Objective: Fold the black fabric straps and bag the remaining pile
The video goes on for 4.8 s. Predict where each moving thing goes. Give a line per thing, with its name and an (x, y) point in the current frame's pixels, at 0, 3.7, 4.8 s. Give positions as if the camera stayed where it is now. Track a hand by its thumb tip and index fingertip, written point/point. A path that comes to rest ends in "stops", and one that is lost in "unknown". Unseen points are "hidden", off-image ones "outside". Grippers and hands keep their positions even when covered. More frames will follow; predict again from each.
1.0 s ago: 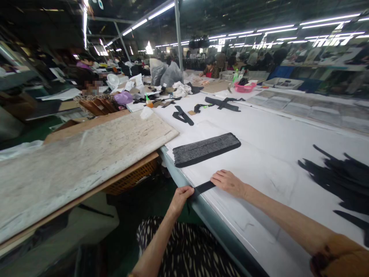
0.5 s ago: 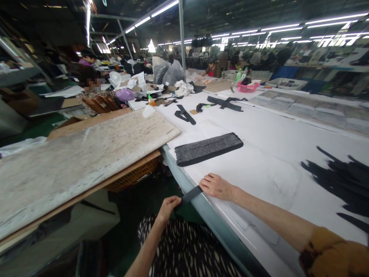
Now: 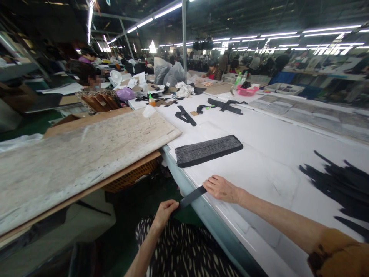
right hand: (208, 186)/(208, 188) (230, 165)/(228, 165) (199, 158)/(197, 162)

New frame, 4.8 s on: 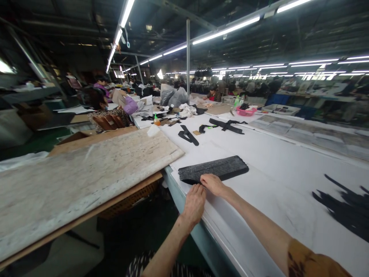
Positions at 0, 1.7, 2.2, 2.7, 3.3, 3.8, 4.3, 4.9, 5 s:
black fabric strap: (214, 176) (312, 166) (254, 184) (232, 195) (239, 196) (240, 201) stops
right hand: (203, 181)/(202, 185) (348, 150)/(338, 153) (245, 179)/(246, 186) (219, 207)/(219, 208) (220, 206)/(215, 205) (215, 204)/(217, 210) (218, 208)/(216, 210) (218, 211)/(211, 210) (218, 210)/(211, 210)

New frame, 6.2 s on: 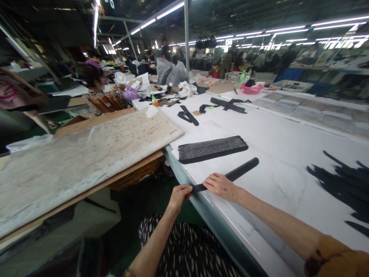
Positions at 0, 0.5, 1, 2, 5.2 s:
black fabric strap: (227, 178) (216, 185) (199, 193) (205, 191) (248, 165)
left hand: (193, 187)/(191, 194) (182, 194)/(181, 199) (174, 204)/(171, 208) (198, 193)/(197, 198) unknown
right hand: (208, 184)/(207, 185) (219, 182)/(215, 183) (207, 188)/(205, 189) (225, 182)/(221, 183) (289, 153)/(299, 164)

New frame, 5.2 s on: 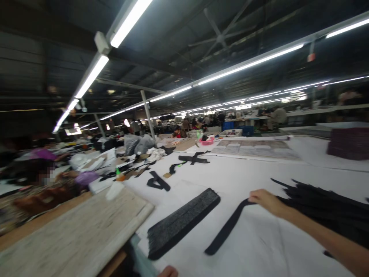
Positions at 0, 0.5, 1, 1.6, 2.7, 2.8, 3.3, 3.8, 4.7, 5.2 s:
black fabric strap: hidden hidden hidden hidden hidden hidden (201, 243) (203, 240) (231, 220) (244, 210)

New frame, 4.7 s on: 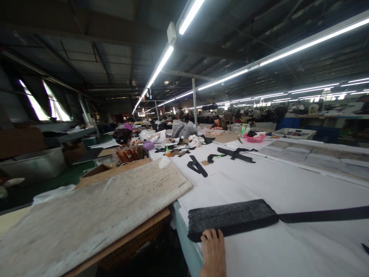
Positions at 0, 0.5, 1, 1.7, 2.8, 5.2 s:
black fabric strap: (277, 232) (302, 231) (286, 269) (278, 267) (280, 269) outside
left hand: (216, 241)/(217, 231) (219, 256)/(225, 245) (228, 264)/(228, 268) (222, 256)/(224, 258) (217, 274)/outside outside

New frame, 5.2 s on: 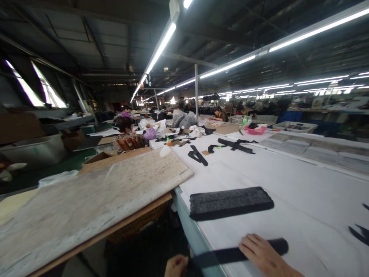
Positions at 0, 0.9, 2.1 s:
black fabric strap: (236, 254) (230, 253) (208, 262)
left hand: (191, 251)/(186, 265) (216, 252)/(215, 262) (190, 264)/(187, 276)
right hand: (241, 247)/(238, 247) (225, 251)/(225, 256) (235, 247)/(231, 249)

